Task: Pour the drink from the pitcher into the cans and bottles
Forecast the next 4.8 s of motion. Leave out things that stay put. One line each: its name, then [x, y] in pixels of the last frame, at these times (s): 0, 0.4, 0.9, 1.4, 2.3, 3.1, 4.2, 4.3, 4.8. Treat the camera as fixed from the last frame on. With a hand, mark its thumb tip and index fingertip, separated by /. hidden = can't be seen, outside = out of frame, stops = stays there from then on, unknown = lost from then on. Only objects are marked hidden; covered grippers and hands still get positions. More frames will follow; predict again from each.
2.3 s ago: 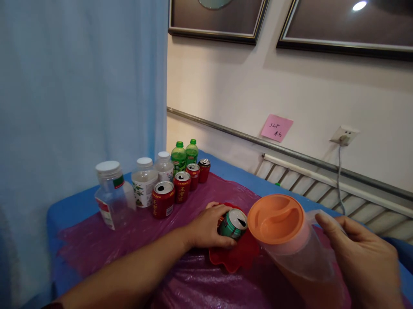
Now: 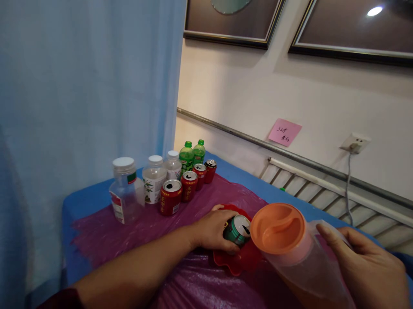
right hand: [318, 226]/[325, 246] [317, 226]/[325, 245] [317, 227]/[326, 247] [317, 228]/[328, 252] [318, 229]/[325, 248] [319, 229]/[327, 250] [320, 229]/[330, 253] stops

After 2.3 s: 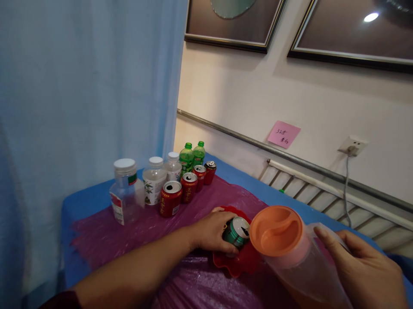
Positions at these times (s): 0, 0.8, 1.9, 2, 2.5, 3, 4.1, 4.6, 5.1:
right hand: [316, 231]/[324, 250] [317, 231]/[325, 252] [318, 231]/[328, 255] [318, 231]/[329, 255] stops

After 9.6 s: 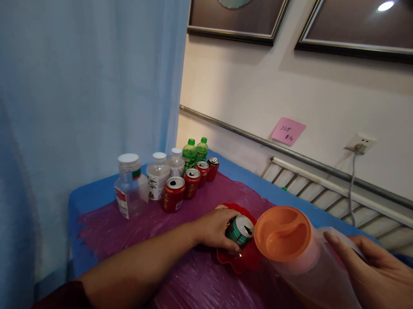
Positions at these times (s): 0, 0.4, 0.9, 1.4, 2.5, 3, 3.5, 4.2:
clear pitcher with orange lid: [307, 259] [307, 259] [307, 260] [308, 260] [308, 260] [306, 260] [306, 259] [291, 244]
left hand: [241, 260]/[244, 227] [241, 259]/[244, 227] [241, 258]/[244, 228] [241, 258]/[244, 228] [241, 257]/[244, 228] [241, 258]/[244, 228] [241, 258]/[244, 227] [239, 251]/[245, 217]

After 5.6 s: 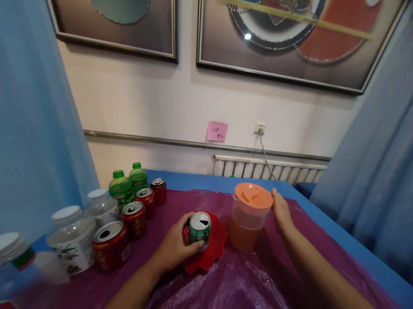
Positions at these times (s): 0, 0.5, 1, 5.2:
green can: [199, 230] [201, 229] [211, 245] [292, 202]
red can with gold lettering: [112, 246] [112, 246] [112, 246] [120, 239]
left hand: [201, 242]/[199, 216] [200, 239]/[199, 214] [210, 262]/[208, 224] [126, 236]/[123, 224]
right hand: [274, 189]/[269, 196] [222, 255]/[219, 233] [207, 280]/[217, 226] outside

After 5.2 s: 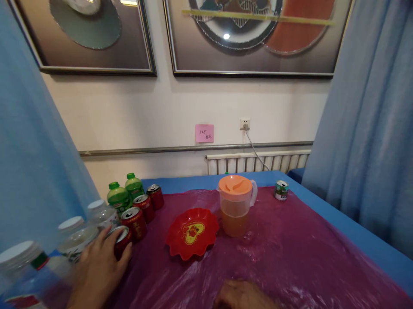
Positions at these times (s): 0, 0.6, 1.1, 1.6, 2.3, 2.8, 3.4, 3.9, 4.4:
red can with gold lettering: [121, 242] [127, 242] [198, 224] [201, 228] [202, 224] [194, 218] stops
left hand: [126, 240]/[122, 230] [139, 237]/[128, 226] [203, 225]/[194, 205] [197, 239]/[198, 215] [199, 236]/[198, 214] [196, 226]/[192, 209] [197, 223]/[189, 208] [200, 221]/[191, 207] [197, 219]/[188, 206]
right hand: outside [216, 301]/[210, 289] [191, 248]/[200, 212] [197, 253]/[207, 218] [202, 243]/[206, 216] [207, 237]/[209, 216] [207, 242]/[201, 230] [219, 226]/[212, 219] [257, 190]/[258, 190]

